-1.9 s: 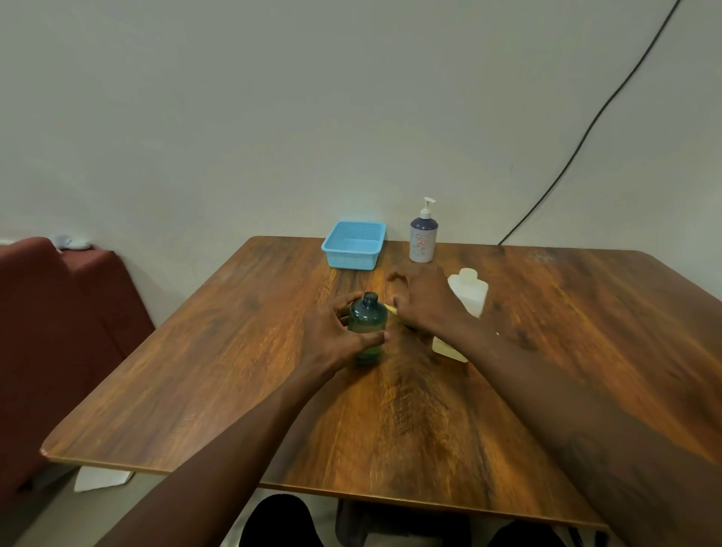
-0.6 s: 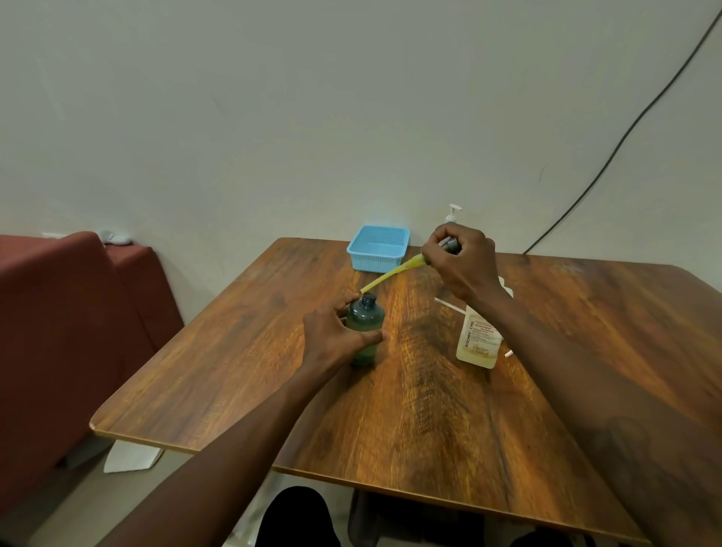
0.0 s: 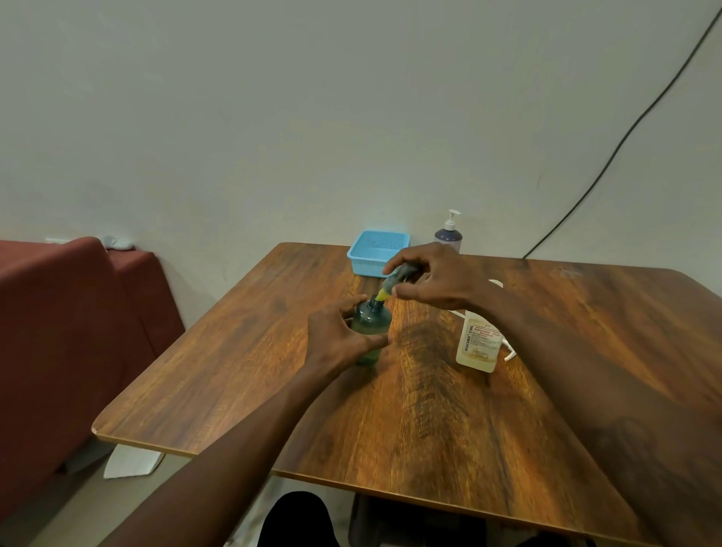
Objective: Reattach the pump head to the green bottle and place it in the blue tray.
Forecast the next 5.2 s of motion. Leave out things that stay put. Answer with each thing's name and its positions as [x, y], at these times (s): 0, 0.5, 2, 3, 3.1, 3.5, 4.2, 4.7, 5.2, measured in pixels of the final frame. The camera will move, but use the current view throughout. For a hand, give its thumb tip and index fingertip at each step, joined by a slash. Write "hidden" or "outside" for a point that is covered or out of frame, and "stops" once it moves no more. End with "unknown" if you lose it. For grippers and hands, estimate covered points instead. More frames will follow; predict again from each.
green bottle: [371, 328] [387, 321] [385, 299] [380, 297] [377, 294] [380, 293] [376, 263] [366, 225] [371, 224]
dark green pump head with yellow tube: [394, 279] [394, 269] [390, 253] [382, 251] [380, 246] [381, 256] [376, 230] [365, 198] [371, 204]
left hand: [391, 336]/[367, 294] [406, 318]/[383, 281] [406, 299]/[376, 261] [401, 289]/[372, 257] [398, 288]/[371, 256] [400, 291]/[374, 259] [393, 263]/[371, 237] [379, 227]/[368, 210] [377, 231]/[372, 218]
right hand: [394, 288]/[389, 271] [382, 282]/[391, 266] [387, 275]/[392, 236] [375, 261]/[381, 257] [376, 258]/[378, 255] [384, 236]/[386, 230] [390, 245]/[398, 242] [366, 245]/[380, 219] [368, 235]/[383, 223]

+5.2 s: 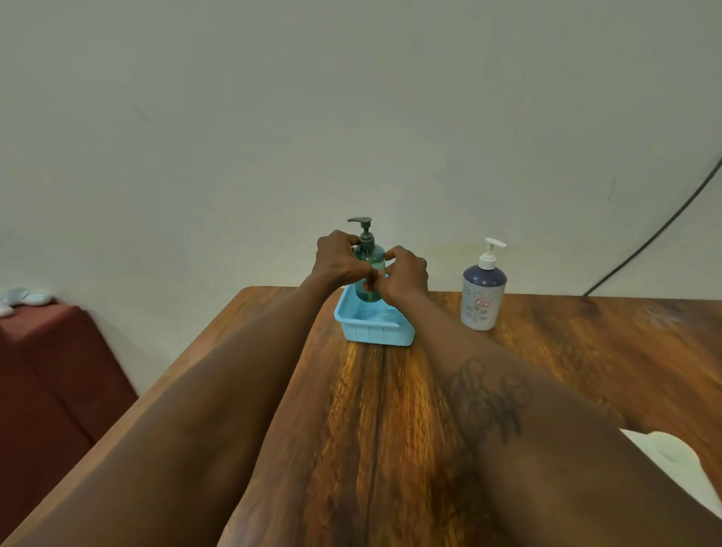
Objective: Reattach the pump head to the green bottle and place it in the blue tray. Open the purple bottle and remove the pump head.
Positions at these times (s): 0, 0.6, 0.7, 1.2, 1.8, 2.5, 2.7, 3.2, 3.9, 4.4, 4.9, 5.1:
green bottle: [369, 271] [372, 279] [371, 279] [373, 282] stops
purple bottle with pale label: [482, 298] [482, 298] [482, 298] [482, 298] [488, 299] [478, 292] [466, 306] [511, 435] outside outside outside outside
white pump head with tube: [489, 256] [489, 256] [489, 256] [489, 256] [491, 257] [486, 230] [486, 231] [542, 274] [653, 315] [667, 348] [605, 365] [556, 365]
left hand: [377, 276]/[369, 254] [380, 282]/[366, 269] [381, 284]/[359, 274] [428, 285]/[410, 250] [509, 292]/[471, 260] [504, 281]/[457, 244] [498, 284]/[447, 247] [576, 396]/[488, 313] [715, 490]/[603, 382] outside/[629, 424] outside/[564, 417] [629, 536]/[544, 414]
right hand: [364, 281]/[386, 261] [377, 285]/[387, 278] [377, 286]/[391, 277] [431, 266]/[429, 252] [496, 248]/[492, 243] [504, 215]/[511, 208] [508, 209]/[518, 204] [502, 319]/[545, 318] [612, 365]/[634, 372] [650, 417]/[633, 406] [593, 423]/[606, 383] [588, 419]/[551, 328]

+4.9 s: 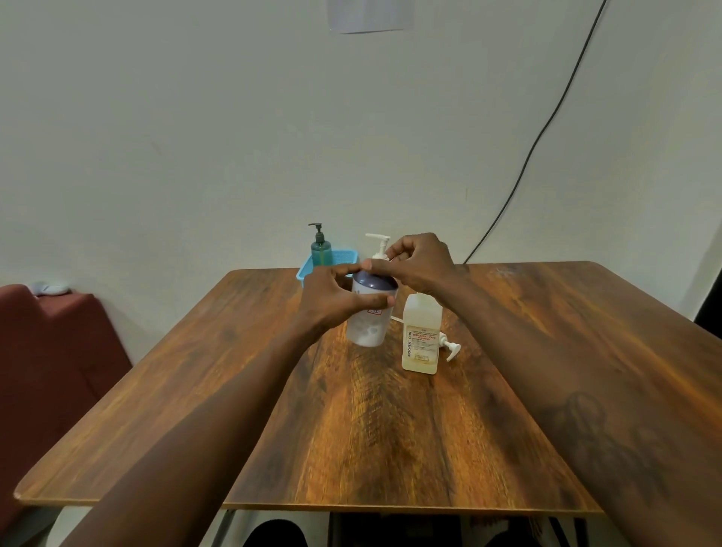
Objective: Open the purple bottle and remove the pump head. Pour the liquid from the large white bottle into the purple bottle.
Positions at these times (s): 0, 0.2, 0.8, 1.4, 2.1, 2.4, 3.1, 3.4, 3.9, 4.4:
purple bottle with pale label: [371, 308] [365, 309] [354, 316] [321, 331] [306, 326] [312, 325] [313, 321] [316, 320] [352, 311] [371, 328]
white pump head with tube: [381, 249] [374, 257] [366, 267] [370, 265] [365, 279] [356, 311] [353, 332] [340, 323] [340, 323] hidden
left hand: [387, 294]/[370, 269] [380, 295]/[364, 270] [367, 304]/[351, 276] [335, 328]/[323, 294] [319, 316]/[291, 300] [325, 314]/[297, 298] [326, 316]/[301, 292] [332, 313]/[305, 289] [367, 309]/[343, 274] [388, 326]/[363, 294]
right hand: [367, 260]/[385, 258] [379, 270]/[372, 243] [361, 283]/[365, 247] [370, 266]/[375, 258] [357, 287]/[364, 277] [345, 320]/[354, 307] [349, 340]/[355, 329] [342, 323]/[348, 314] [382, 295]/[394, 272] [411, 328]/[429, 289]

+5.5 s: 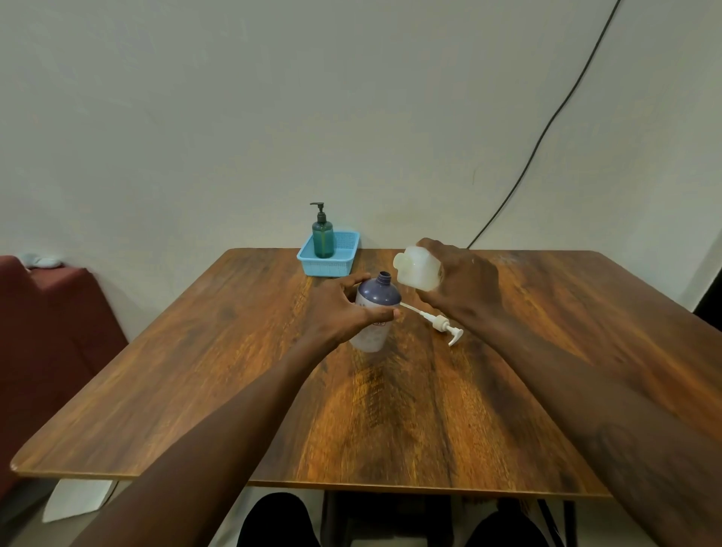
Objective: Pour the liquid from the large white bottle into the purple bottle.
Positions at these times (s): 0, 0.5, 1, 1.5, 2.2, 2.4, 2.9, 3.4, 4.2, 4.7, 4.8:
large white rectangular bottle: [426, 270] [426, 268] [428, 267] [427, 266] [432, 263] [432, 262] [431, 261] stops
left hand: [398, 305]/[371, 274] [398, 305]/[372, 273] [398, 307]/[376, 276] [397, 308]/[377, 278] [398, 309]/[380, 282] [398, 310]/[381, 284] [398, 311]/[379, 281] [394, 312]/[377, 283] [391, 311]/[376, 284] stops
right hand: [415, 289]/[425, 245] [418, 289]/[421, 243] [420, 289]/[418, 243] [421, 288]/[416, 242] [428, 286]/[413, 244] [428, 285]/[412, 244] [427, 285]/[411, 243] [425, 281]/[409, 241] [428, 283]/[409, 242] stops

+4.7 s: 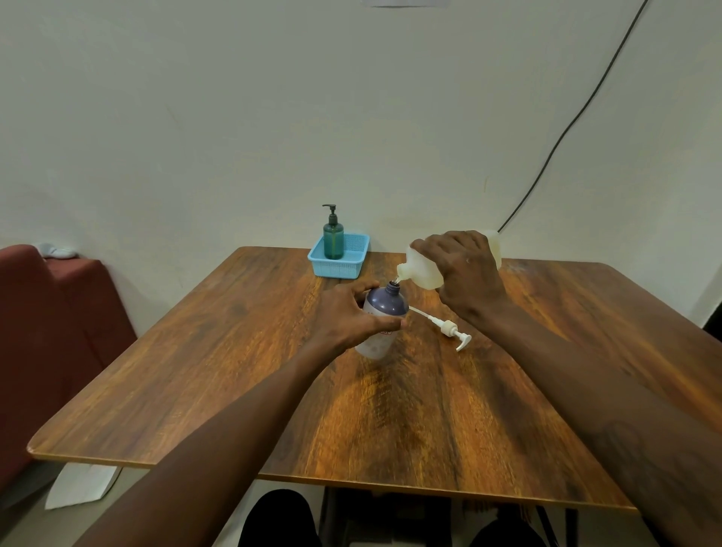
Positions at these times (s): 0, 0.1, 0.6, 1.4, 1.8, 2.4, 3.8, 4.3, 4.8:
purple bottle with pale label: [381, 323] [381, 323] [381, 325] [379, 328] [380, 329] [381, 331] [383, 333] [379, 332] [365, 331]
large white rectangular bottle: [446, 261] [445, 261] [446, 260] [445, 259] [445, 258] [445, 258] [440, 257] [419, 276] [413, 304]
left hand: [402, 317]/[386, 291] [401, 317]/[386, 291] [401, 321]/[385, 293] [401, 323]/[385, 296] [400, 325]/[385, 296] [403, 326]/[384, 295] [401, 329]/[387, 299] [398, 326]/[378, 295] [380, 327]/[358, 292]
right hand: [443, 288]/[424, 246] [442, 289]/[423, 246] [442, 290]/[422, 247] [445, 285]/[419, 247] [448, 285]/[420, 250] [448, 278]/[417, 251] [432, 276]/[406, 257] [407, 298]/[418, 253] [400, 304]/[425, 270]

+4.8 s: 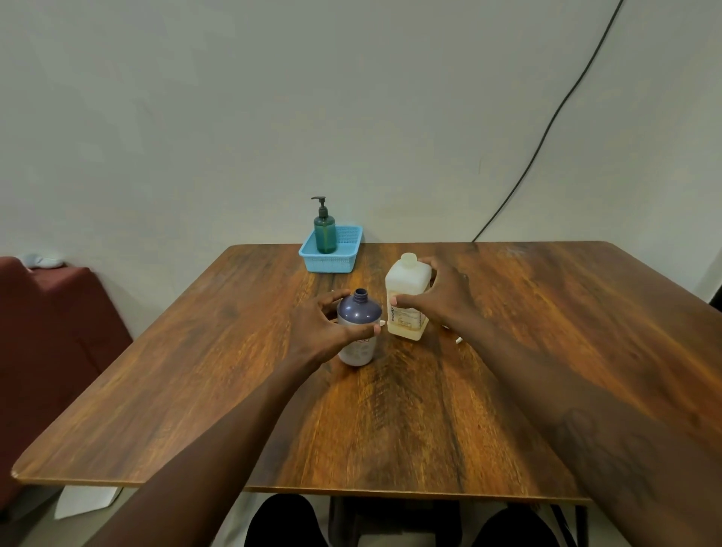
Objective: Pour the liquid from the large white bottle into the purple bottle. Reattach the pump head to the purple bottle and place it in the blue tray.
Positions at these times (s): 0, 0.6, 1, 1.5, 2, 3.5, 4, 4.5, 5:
purple bottle with pale label: [359, 329] [352, 329] [338, 327] [301, 323] [295, 325] [347, 329] [354, 337] [359, 330] [353, 316]
white pump head with tube: [381, 323] [381, 323] [381, 323] [332, 295] [332, 304] [352, 279] [359, 285] [361, 272] [351, 265]
large white rectangular bottle: [407, 298] [406, 300] [400, 311] stops
left hand: [373, 325]/[350, 288] [369, 326]/[345, 290] [358, 322]/[334, 295] [314, 316]/[291, 291] [310, 319]/[287, 294] [368, 317]/[349, 285] [372, 326]/[357, 289] [377, 318]/[356, 292] [369, 302]/[345, 271]
right hand: [394, 298]/[419, 261] [395, 303]/[428, 261] [368, 282]/[361, 259] [345, 337]/[344, 304] [333, 318]/[338, 296] [356, 286]/[344, 262] [364, 304]/[343, 274] [339, 291]/[363, 276] [352, 283]/[353, 235]

